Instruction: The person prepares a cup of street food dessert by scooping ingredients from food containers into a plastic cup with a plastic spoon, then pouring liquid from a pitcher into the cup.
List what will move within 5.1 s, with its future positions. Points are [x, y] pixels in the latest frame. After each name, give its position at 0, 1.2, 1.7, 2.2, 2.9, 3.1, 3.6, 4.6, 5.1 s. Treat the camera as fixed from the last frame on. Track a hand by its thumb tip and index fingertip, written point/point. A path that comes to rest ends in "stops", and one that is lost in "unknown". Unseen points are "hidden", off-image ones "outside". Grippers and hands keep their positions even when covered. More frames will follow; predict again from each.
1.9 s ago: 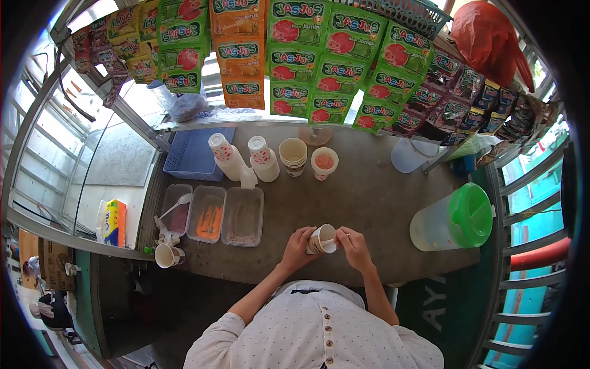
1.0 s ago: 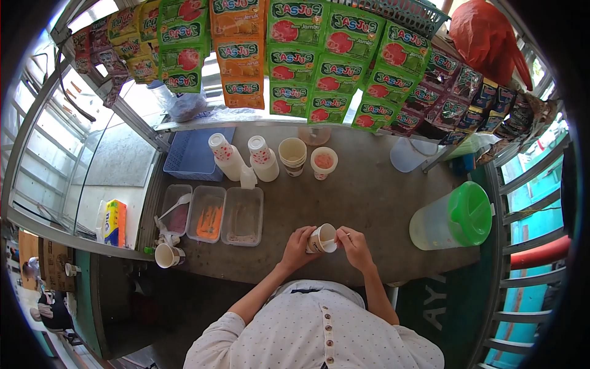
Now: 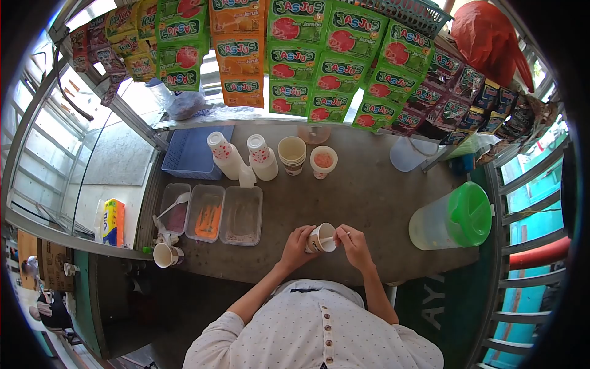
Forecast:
paper cup with orange drink: [322, 238] hidden hidden [322, 238] [314, 241] [315, 240] [310, 238] stops
white plastic spoon: [329, 239] [330, 238] [330, 240] [329, 241] [316, 242] [319, 241] [315, 236] [313, 239] [312, 241]
right hand: [340, 229]/[336, 239] [341, 229]/[338, 238] [339, 230]/[336, 241] [338, 233]/[335, 242] [328, 243]/[325, 246] [330, 242]/[326, 245] [326, 243]/[322, 243] stops

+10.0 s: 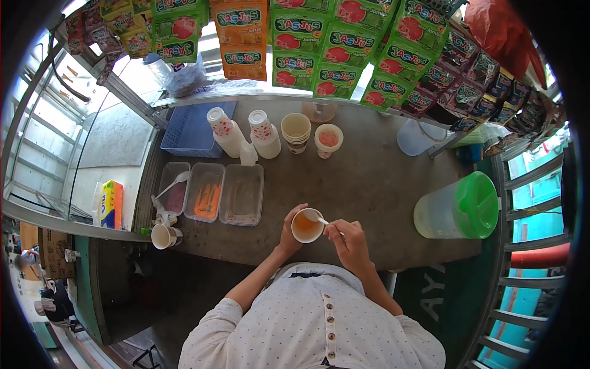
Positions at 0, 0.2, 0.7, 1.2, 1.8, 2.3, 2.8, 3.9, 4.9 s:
white plastic spoon: [319, 219] [311, 229] [316, 221] [321, 225] [319, 225] [318, 228] [322, 225] stops

